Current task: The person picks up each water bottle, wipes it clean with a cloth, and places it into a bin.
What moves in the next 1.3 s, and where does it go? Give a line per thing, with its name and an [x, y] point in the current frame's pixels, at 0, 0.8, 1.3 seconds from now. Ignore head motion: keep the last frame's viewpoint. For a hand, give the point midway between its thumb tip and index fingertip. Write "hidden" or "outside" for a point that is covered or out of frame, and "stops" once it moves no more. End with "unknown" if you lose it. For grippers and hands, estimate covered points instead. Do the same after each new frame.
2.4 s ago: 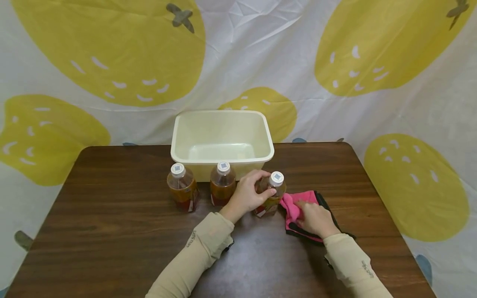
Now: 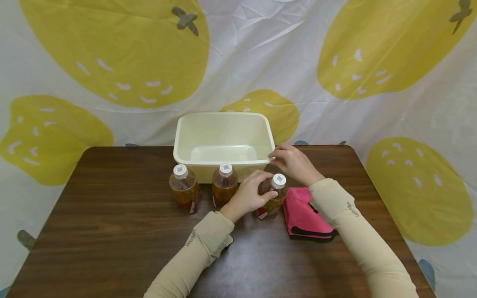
white-capped bottle of amber drink: [272, 197] [272, 198] [267, 188]
left hand: [276, 183] [277, 183] [272, 173]

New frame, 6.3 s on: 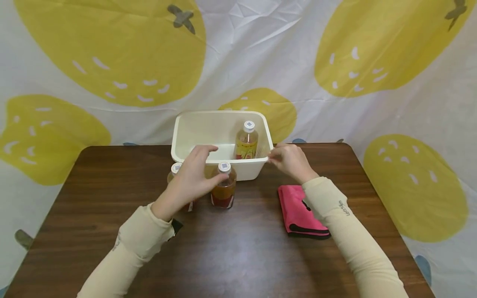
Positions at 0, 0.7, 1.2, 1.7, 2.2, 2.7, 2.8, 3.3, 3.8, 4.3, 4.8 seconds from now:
left hand: [226, 161] [227, 177] [227, 177] unknown
right hand: [269, 159] [269, 159] [269, 159] [275, 156] [294, 184] [296, 201] [296, 202] [295, 203] [294, 203] [295, 207] [293, 199]

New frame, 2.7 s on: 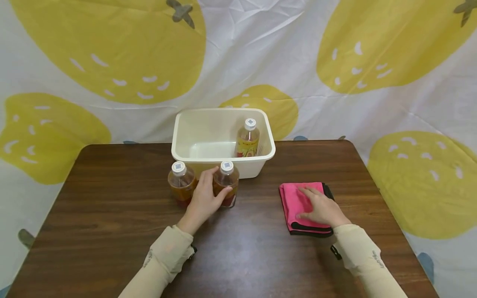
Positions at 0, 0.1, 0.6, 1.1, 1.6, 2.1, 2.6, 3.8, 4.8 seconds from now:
pink cloth with black trim: [305, 209] [305, 209] [304, 208] [301, 208] [298, 210] [294, 209] [268, 197] [240, 189] [242, 207]
right hand: [297, 199] [297, 200] [297, 200] [296, 201] [296, 205] [295, 197] [275, 188] [246, 180] [248, 193]

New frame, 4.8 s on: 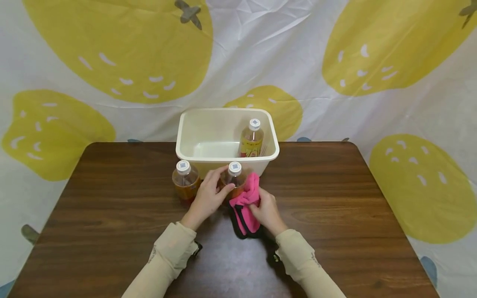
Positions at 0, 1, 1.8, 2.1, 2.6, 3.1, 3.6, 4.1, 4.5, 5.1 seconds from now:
pink cloth with black trim: [246, 206] [246, 204] [247, 190] [248, 190] [245, 208] [246, 208] [256, 199] [254, 190] [252, 190] [253, 202]
right hand: [251, 193] [250, 192] [248, 181] [251, 184] [250, 197] [251, 196] [259, 191] [257, 184] [255, 185] [257, 196]

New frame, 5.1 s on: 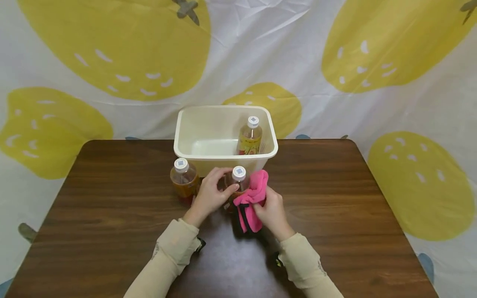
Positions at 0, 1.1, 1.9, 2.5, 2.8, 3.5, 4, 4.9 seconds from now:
pink cloth with black trim: [252, 200] [250, 192] [250, 210] [251, 192] [253, 199] [250, 210] [258, 199] [253, 188]
right hand: [256, 194] [254, 186] [256, 200] [254, 186] [257, 193] [255, 201] [261, 192] [256, 180]

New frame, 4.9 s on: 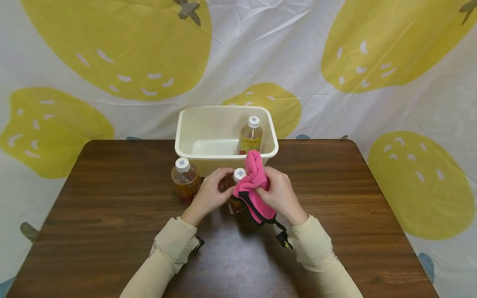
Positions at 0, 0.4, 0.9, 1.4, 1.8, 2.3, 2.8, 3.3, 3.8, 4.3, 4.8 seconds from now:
pink cloth with black trim: [253, 187] [253, 190] [252, 207] [253, 207] [251, 190] [254, 200] [253, 211] [252, 192] [252, 210] [253, 212] [265, 198]
right hand: [257, 180] [258, 184] [258, 198] [258, 197] [255, 183] [258, 194] [257, 201] [254, 184] [258, 200] [259, 203] [269, 191]

